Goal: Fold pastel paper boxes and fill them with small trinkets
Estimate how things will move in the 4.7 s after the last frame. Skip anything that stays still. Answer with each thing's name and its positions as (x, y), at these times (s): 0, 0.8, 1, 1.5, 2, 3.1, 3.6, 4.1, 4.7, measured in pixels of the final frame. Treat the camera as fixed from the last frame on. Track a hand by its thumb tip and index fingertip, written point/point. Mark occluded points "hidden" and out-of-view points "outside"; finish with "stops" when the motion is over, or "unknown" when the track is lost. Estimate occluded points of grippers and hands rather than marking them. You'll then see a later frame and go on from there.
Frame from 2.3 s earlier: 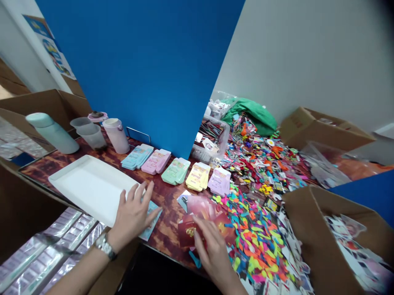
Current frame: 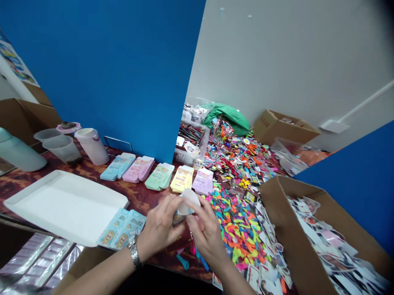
light blue paper box: (183, 207) (182, 212) (183, 212) (177, 211) (167, 201) (188, 220) (190, 218) (201, 220) (208, 220)
dark red card: hidden hidden hidden hidden (179, 231) (193, 218) (195, 217) (206, 219) hidden
small dark trinket: hidden hidden hidden hidden hidden hidden (252, 205) (240, 210) (211, 218)
left hand: (182, 217)/(185, 198) (181, 217)/(180, 188) (178, 215)/(181, 187) (184, 222)/(175, 187) (174, 213)/(166, 187) (185, 228)/(183, 204) (187, 229)/(185, 205) (193, 227)/(197, 206) (197, 229)/(202, 207)
right hand: (192, 213)/(189, 198) (191, 218)/(187, 202) (185, 219)/(181, 203) (190, 207)/(186, 198) (184, 228)/(185, 223) (255, 210)/(255, 207) (252, 207)/(251, 203) (243, 212)/(242, 214) (215, 220)/(211, 218)

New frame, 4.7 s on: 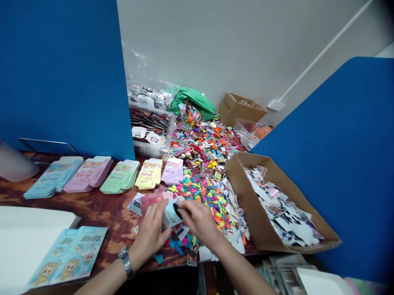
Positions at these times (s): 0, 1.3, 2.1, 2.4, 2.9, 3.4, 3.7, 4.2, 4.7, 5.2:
light blue paper box: (172, 213) (166, 205) (163, 201) (160, 202) (159, 205) (151, 214) (146, 217) (143, 222) (97, 244) (77, 260)
left hand: (166, 223)/(169, 199) (164, 216)/(162, 193) (163, 211)/(159, 191) (161, 212)/(156, 192) (161, 215)/(158, 192) (159, 221)/(156, 199) (156, 222)/(149, 194) (152, 224)/(143, 196) (111, 247)/(116, 220) (74, 181)/(52, 171)
right hand: (181, 210)/(176, 209) (194, 169)/(196, 167) (189, 174)/(187, 174) (193, 172)/(192, 170) (170, 202)/(164, 199) (167, 205)/(159, 196) (161, 210)/(153, 208) (159, 222)/(148, 208) (123, 232)/(110, 222) (128, 237)/(117, 230)

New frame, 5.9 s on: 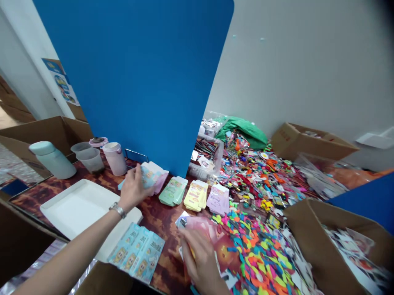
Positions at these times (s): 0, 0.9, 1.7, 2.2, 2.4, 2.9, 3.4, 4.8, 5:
light blue paper box: (147, 176) (200, 238) (202, 243) (205, 246) (202, 246) (203, 243) (203, 240) (193, 246) (204, 250)
left hand: (155, 184)/(139, 165) (192, 245)/(196, 222) (191, 248)/(196, 213) (189, 250)/(202, 219) (189, 250)/(201, 220) (192, 250)/(208, 227) (195, 250)/(206, 224) (195, 250)/(188, 223) (197, 254)/(191, 226)
right hand: (184, 239)/(177, 227) (204, 246)/(199, 229) (206, 252)/(205, 228) (209, 257)/(215, 233) (205, 258)/(213, 236) (209, 258)/(217, 234) (209, 247)/(215, 223) (221, 242)/(213, 228) (220, 249)/(213, 235)

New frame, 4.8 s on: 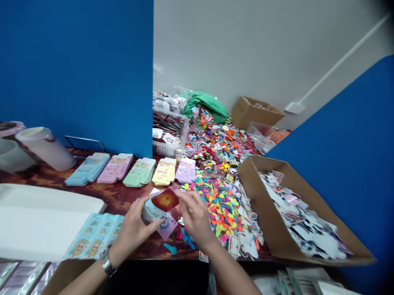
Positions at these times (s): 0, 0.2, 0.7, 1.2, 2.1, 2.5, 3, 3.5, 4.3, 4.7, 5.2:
light blue paper box: (154, 213) (161, 213) (164, 213) (168, 213) (169, 214) (175, 213) (183, 208) (178, 207) (178, 209) (180, 211) (176, 211)
dark red card: (165, 200) (165, 207) (167, 207) (171, 208) (172, 209) (178, 209) (180, 207) (181, 204) (180, 206) (181, 208) (178, 208)
left hand: (163, 216)/(155, 196) (166, 219)/(158, 198) (167, 221)/(160, 195) (171, 222)/(165, 196) (171, 224)/(166, 198) (177, 223)/(173, 198) (181, 216)/(181, 194) (179, 216)/(176, 192) (179, 218)/(175, 195) stops
right hand: (182, 202)/(174, 193) (183, 208)/(175, 199) (242, 205)/(242, 197) (240, 188)/(235, 180) (206, 191)/(203, 187) (214, 194)/(213, 197) (191, 205)/(187, 203) (201, 252)/(196, 235) (216, 238)/(210, 221) (219, 234)/(214, 235) (222, 232)/(218, 226)

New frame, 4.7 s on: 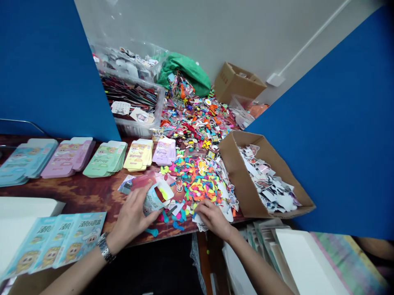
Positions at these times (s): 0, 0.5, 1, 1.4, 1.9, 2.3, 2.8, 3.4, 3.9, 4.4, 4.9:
light blue paper box: (157, 197) (152, 198) (155, 198) (153, 197) (155, 195) (157, 188) (145, 189) (137, 201) (136, 203) (133, 207) (130, 208)
dark red card: (159, 194) (155, 194) (157, 195) (157, 195) (159, 193) (161, 185) (153, 184) (148, 192) hidden hidden hidden
neon yellow balloon: (163, 193) (159, 194) (161, 193) (161, 193) (162, 191) (164, 184) (158, 182) hidden hidden hidden hidden
left hand: (159, 207)/(153, 183) (156, 207)/(150, 182) (157, 208)/(151, 183) (156, 206)/(150, 183) (155, 205)/(151, 182) (159, 195)/(152, 174) (156, 197)/(144, 173) (152, 203)/(140, 176) (149, 206)/(135, 178) (148, 209)/(138, 182) (145, 209)/(135, 182)
right hand: (200, 211)/(195, 212) (202, 209)/(198, 204) (207, 208)/(207, 210) (207, 160)/(204, 155) (192, 141)/(192, 138) (190, 142)/(188, 139) (167, 182)/(158, 171) (155, 193)/(144, 189) (155, 199)/(149, 184) (154, 205)/(149, 186) (151, 210)/(146, 189)

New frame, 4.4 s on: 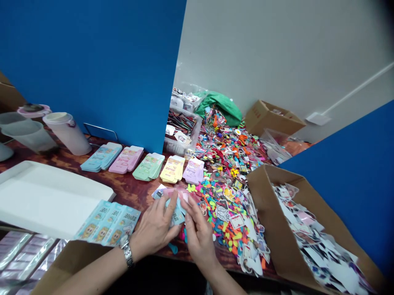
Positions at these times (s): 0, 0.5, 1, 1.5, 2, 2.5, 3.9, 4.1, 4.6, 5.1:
light blue paper box: (176, 211) (174, 211) (171, 212) (171, 213) (174, 215) (162, 216) (123, 246) stops
light blue paper box: hidden hidden hidden hidden (109, 155) (109, 155) (111, 147) (150, 177) (167, 201) (169, 205)
lilac picture card: hidden hidden hidden hidden hidden hidden (158, 222) (162, 230) stops
left hand: (177, 220)/(177, 191) (175, 219)/(175, 191) (172, 219)/(177, 195) (171, 221)/(177, 198) (172, 221)/(177, 199) (162, 224)/(170, 197) (124, 158)/(100, 140) (154, 187)/(143, 161) (167, 210)/(166, 183) (168, 215)/(169, 191)
right hand: (187, 216)/(186, 197) (183, 221)/(184, 199) (184, 217)/(178, 207) (184, 217)/(178, 210) (184, 217)/(177, 213) (176, 223)/(172, 206) (168, 217)/(163, 202) (166, 201)/(165, 183) (177, 207)/(175, 195) (181, 213)/(178, 201)

